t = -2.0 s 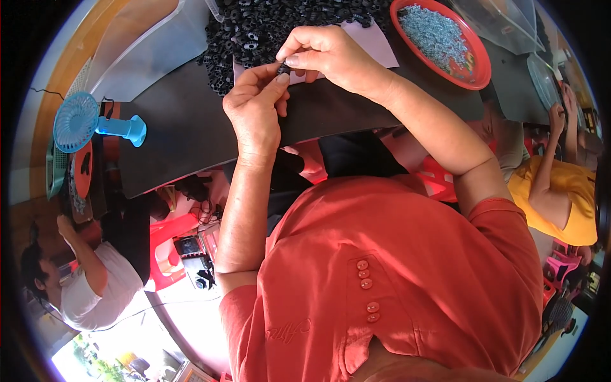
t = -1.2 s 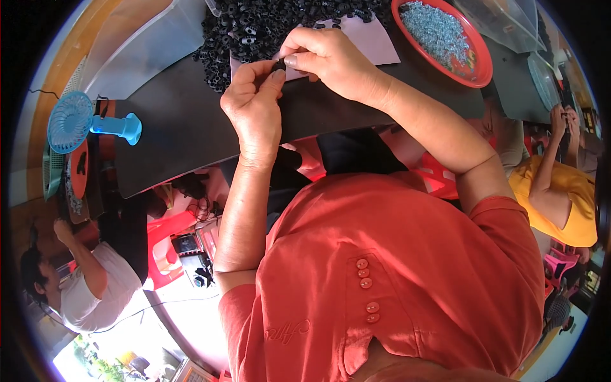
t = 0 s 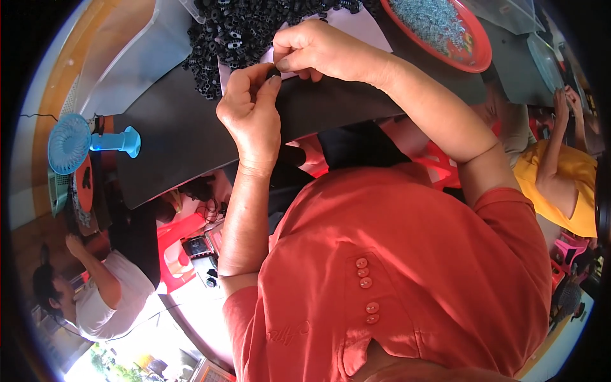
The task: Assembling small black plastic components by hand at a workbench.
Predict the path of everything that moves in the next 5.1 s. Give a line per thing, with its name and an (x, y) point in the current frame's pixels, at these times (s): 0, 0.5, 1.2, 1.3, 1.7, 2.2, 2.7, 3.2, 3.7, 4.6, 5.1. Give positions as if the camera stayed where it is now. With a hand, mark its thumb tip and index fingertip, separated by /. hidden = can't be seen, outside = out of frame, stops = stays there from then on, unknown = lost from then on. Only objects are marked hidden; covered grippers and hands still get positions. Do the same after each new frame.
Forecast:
small black plastic clip: (273, 73) (269, 73) (283, 79) (277, 79) (280, 77) (282, 85) (279, 77) (285, 78) (274, 71) (267, 68) (268, 68)
left hand: (273, 79)/(267, 73) (273, 78)/(266, 71) (285, 80)/(277, 74) (283, 79)/(275, 74) (286, 80)/(275, 72) (295, 87)/(286, 78) (284, 79)/(277, 74) (286, 80)/(284, 73) (274, 73)/(272, 68) (266, 72)/(266, 66) (265, 72)/(265, 65)
right hand: (279, 66)/(284, 70) (268, 65)/(281, 71) (276, 70)/(291, 73) (275, 72)/(293, 73) (275, 68)/(297, 71) (279, 81)/(296, 73) (276, 69)/(298, 70) (282, 72)/(312, 62) (272, 62)/(293, 66) (270, 57)/(281, 62) (268, 57)/(280, 60)

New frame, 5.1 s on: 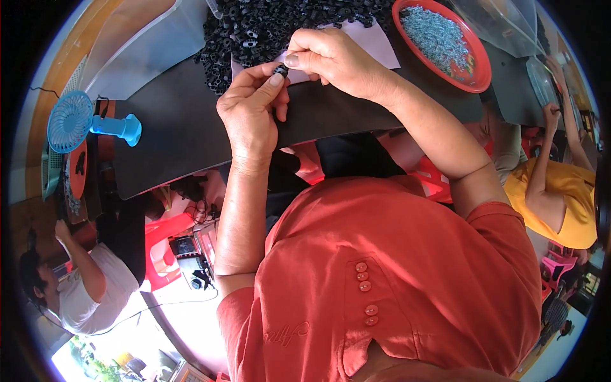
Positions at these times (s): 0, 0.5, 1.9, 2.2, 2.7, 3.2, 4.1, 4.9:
right hand: (284, 59)/(294, 64) (285, 57)/(291, 64) (285, 64)/(297, 64) (288, 71)/(295, 65) (291, 67)/(297, 65) (289, 62)/(293, 61) (284, 72)/(292, 65) (286, 74)/(284, 54)

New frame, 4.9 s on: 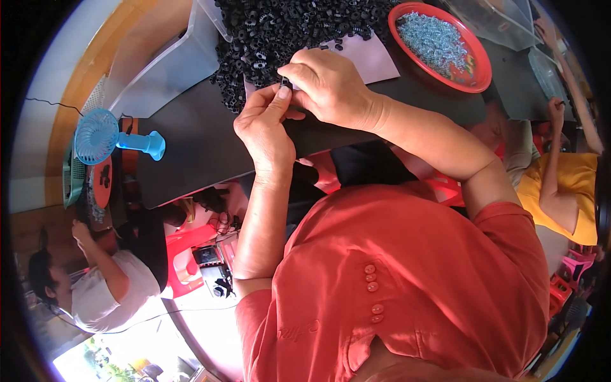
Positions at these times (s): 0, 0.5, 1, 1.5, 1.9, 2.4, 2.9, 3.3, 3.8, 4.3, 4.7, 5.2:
small black plastic clip: (285, 83) (284, 91) (147, 43) hidden hidden hidden hidden hidden hidden hidden hidden hidden
small black plastic clip: hidden hidden hidden hidden hidden hidden hidden hidden hidden hidden (279, 86) (292, 89)
tiny translucent blue insert: hidden hidden hidden hidden hidden hidden (303, 57) hidden hidden hidden hidden (288, 77)
left hand: (282, 88)/(284, 85) (289, 94)/(293, 95) (158, 49)/(156, 46) (311, 62)/(311, 53) (309, 59)/(308, 58) (312, 59)/(314, 53) (289, 52)/(285, 47) (264, 56)/(248, 54) (257, 41)/(256, 46) (272, 69)/(285, 62) (278, 87)/(278, 83) (290, 93)/(286, 86)
right hand: (293, 92)/(289, 74) (297, 102)/(288, 87) (314, 28)/(318, 27) (322, 25)/(325, 26) (325, 22)/(326, 22) (327, 32)/(324, 29) (306, 50)/(305, 52) (298, 47)/(297, 46) (291, 42)/(297, 39) (276, 65)/(284, 59) (284, 70)/(282, 68) (292, 74)/(288, 75)

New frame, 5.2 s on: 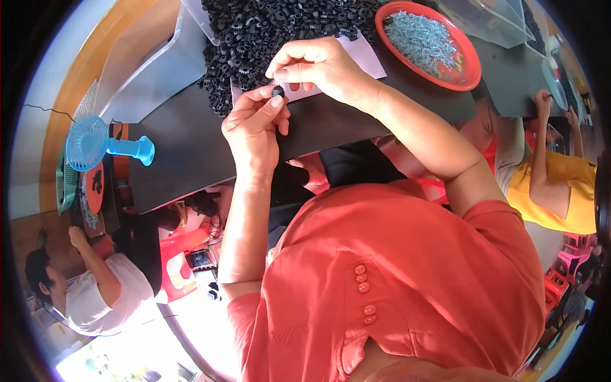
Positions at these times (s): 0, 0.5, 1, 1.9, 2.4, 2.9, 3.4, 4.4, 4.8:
small black plastic clip: (278, 92) (270, 89) (278, 96) (260, 130) (251, 126) (262, 80) (277, 66) (284, 69) (284, 70)
left hand: (276, 96)/(273, 89) (267, 92)/(269, 89) (281, 98)/(276, 96) (265, 133)/(258, 130) (258, 129)/(255, 125) (262, 85)/(259, 79) (272, 67)/(273, 62) (284, 71)/(283, 69) (285, 76)/(282, 71)
right hand: (277, 77)/(274, 78) (279, 82)/(280, 77) (279, 88)/(276, 87) (260, 91)/(257, 90) (252, 91)/(254, 86) (264, 71)/(262, 71) (280, 58)/(286, 56) (292, 61)/(290, 57) (291, 72)/(295, 65)

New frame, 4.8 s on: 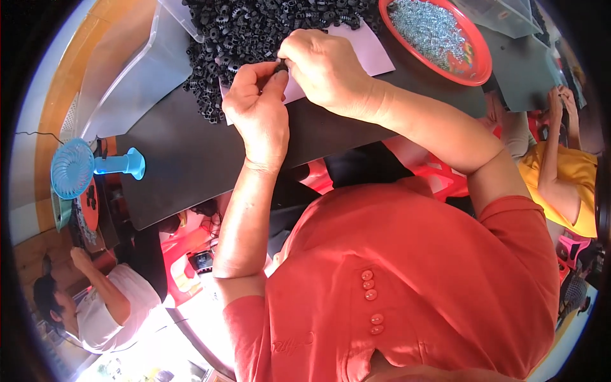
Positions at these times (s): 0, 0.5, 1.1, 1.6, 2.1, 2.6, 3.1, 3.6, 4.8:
left hand: (281, 74)/(278, 69) (275, 68)/(275, 65) (279, 68)/(278, 64) (282, 70)/(280, 67) (282, 73)/(281, 68) (281, 75)/(278, 70) (262, 67)/(264, 64) (270, 68)/(275, 69) (309, 62)/(297, 55)
right hand: (289, 70)/(293, 62) (283, 57)/(279, 50) (282, 55)/(280, 50) (286, 59)/(285, 54) (291, 62)/(288, 56) (290, 67)/(289, 60) (286, 68)/(277, 50) (288, 76)/(289, 62) (319, 5)/(322, 5)

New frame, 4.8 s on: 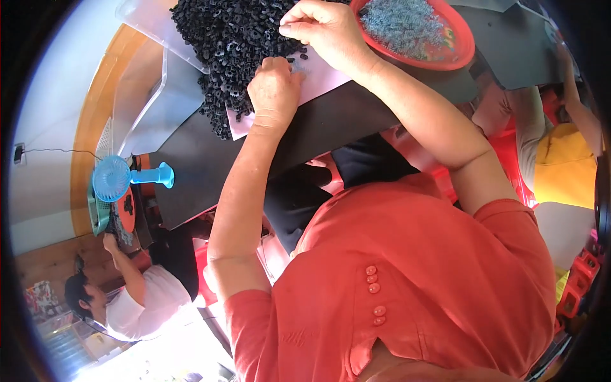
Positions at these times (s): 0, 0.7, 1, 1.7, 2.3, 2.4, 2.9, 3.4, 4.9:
left hand: (299, 76)/(287, 71) (276, 71)/(270, 61) (273, 68)/(268, 60) (275, 67)/(270, 63) (266, 77)/(261, 73) (267, 77)/(262, 73) (269, 78)/(263, 78) (216, 95)/(222, 83) (262, 126)/(258, 123)
right hand: (283, 29)/(286, 28) (276, 55)/(280, 51) (280, 58)/(279, 52) (281, 64)/(279, 67) (285, 63)/(270, 57) (291, 62)/(277, 56) (276, 69)/(273, 74) (281, 63)/(280, 65) (273, 114)/(264, 111)

